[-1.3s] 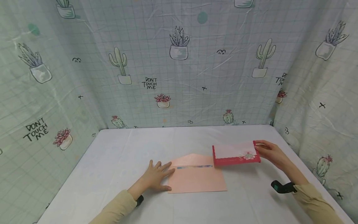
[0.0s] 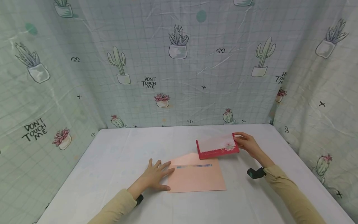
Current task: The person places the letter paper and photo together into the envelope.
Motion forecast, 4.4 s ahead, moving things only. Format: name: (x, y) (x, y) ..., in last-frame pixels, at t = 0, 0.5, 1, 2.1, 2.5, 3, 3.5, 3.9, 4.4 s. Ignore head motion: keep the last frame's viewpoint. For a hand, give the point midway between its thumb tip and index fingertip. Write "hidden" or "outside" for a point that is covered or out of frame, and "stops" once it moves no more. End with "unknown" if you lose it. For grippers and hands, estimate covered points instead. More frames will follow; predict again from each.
red-bordered floral letter paper: (217, 146) (224, 150) (226, 151) (217, 153) (210, 155) (206, 156) (203, 158) (201, 159) (198, 160)
right hand: (234, 135) (238, 137) (239, 138) (229, 141) (223, 144) (218, 146) (215, 148) (213, 149) (210, 151)

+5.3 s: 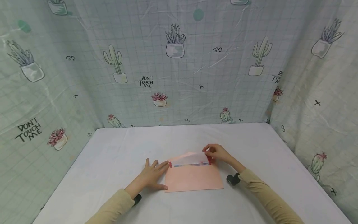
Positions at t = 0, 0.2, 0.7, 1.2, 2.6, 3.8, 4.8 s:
right hand: (204, 154) (205, 155) (206, 159) (205, 161) (194, 170) (192, 171) (200, 170)

